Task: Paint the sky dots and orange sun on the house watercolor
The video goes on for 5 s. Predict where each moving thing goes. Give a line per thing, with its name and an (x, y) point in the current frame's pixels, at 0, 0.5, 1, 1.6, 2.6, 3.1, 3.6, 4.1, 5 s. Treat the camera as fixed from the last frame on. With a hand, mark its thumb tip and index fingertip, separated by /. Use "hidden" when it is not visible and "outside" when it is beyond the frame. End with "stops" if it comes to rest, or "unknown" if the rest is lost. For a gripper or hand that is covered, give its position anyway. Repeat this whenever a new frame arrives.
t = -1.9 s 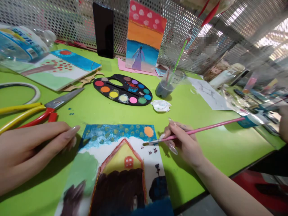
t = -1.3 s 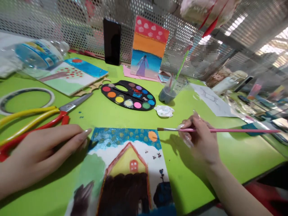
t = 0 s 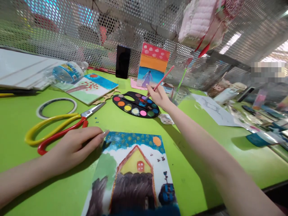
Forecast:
pink paintbrush: (160, 83) (199, 110) (217, 141) (191, 129) (207, 146) (192, 145) stops
right hand: (145, 85)/(149, 95) (197, 88)/(190, 112) (188, 129)/(184, 144) (166, 125)/(167, 144) (179, 137)/(175, 147) (172, 136)/(172, 150) stops

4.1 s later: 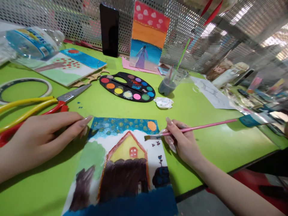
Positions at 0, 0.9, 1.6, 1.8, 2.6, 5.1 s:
pink paintbrush: (189, 129) (190, 129) (189, 130) (188, 130) (187, 130) (192, 50)
left hand: (83, 124)/(84, 131) (85, 126)/(84, 132) (84, 125)/(84, 129) (83, 126)/(84, 130) (83, 124)/(85, 129) (85, 124)/(78, 135)
right hand: (166, 120)/(165, 136) (166, 121)/(165, 136) (167, 120)/(165, 135) (166, 120)/(164, 135) (166, 120)/(164, 135) (181, 59)/(184, 64)

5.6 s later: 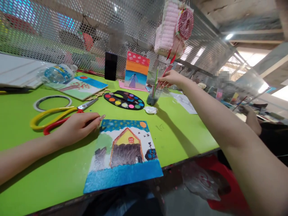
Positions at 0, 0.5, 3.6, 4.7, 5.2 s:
left hand: (101, 120)/(95, 128) (98, 119)/(98, 120) (102, 118)/(96, 126) (100, 118)/(94, 127) unknown
right hand: (159, 79)/(161, 83) (161, 75)/(160, 84) (160, 78)/(160, 84) (164, 77)/(163, 81) (166, 74)/(163, 82)

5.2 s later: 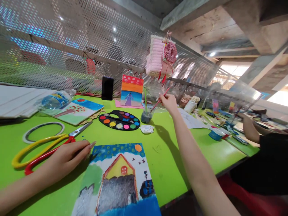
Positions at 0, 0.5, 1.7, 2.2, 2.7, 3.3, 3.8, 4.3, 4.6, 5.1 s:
pink paintbrush: (159, 101) (154, 105) (153, 100) (153, 102) (149, 101) (148, 103) (153, 102) (153, 103) stops
right hand: (158, 94)/(157, 101) (152, 99)/(154, 106) (152, 97)/(153, 101) (152, 97)/(153, 102) (147, 96)/(148, 101) (146, 100)/(148, 104) (150, 97)/(152, 103) stops

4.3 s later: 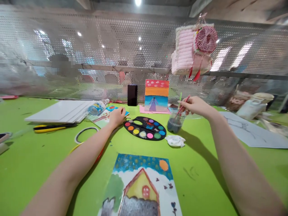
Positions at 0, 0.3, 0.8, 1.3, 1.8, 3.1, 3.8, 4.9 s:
pink paintbrush: (182, 108) (181, 109) (180, 109) (182, 109) (181, 108) (182, 106) (184, 104) (196, 95)
right hand: (179, 103)/(180, 110) (178, 102)/(179, 110) (179, 102)/(180, 109) (179, 102)/(181, 109) (178, 101)/(178, 108) (179, 97)/(181, 107) (183, 95)/(182, 102) (200, 80)/(191, 95)

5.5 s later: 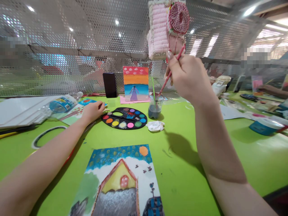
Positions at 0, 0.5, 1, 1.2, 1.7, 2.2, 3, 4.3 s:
pink paintbrush: (170, 73) (170, 73) (170, 75) (171, 74) (167, 80) (161, 87) (161, 89) (166, 81)
right hand: (169, 56)/(166, 77) (170, 56)/(166, 77) (169, 56)/(167, 78) (170, 56)/(167, 77) (167, 62)/(167, 79) (158, 77)/(160, 90) (159, 78)/(159, 88) (163, 66)/(164, 82)

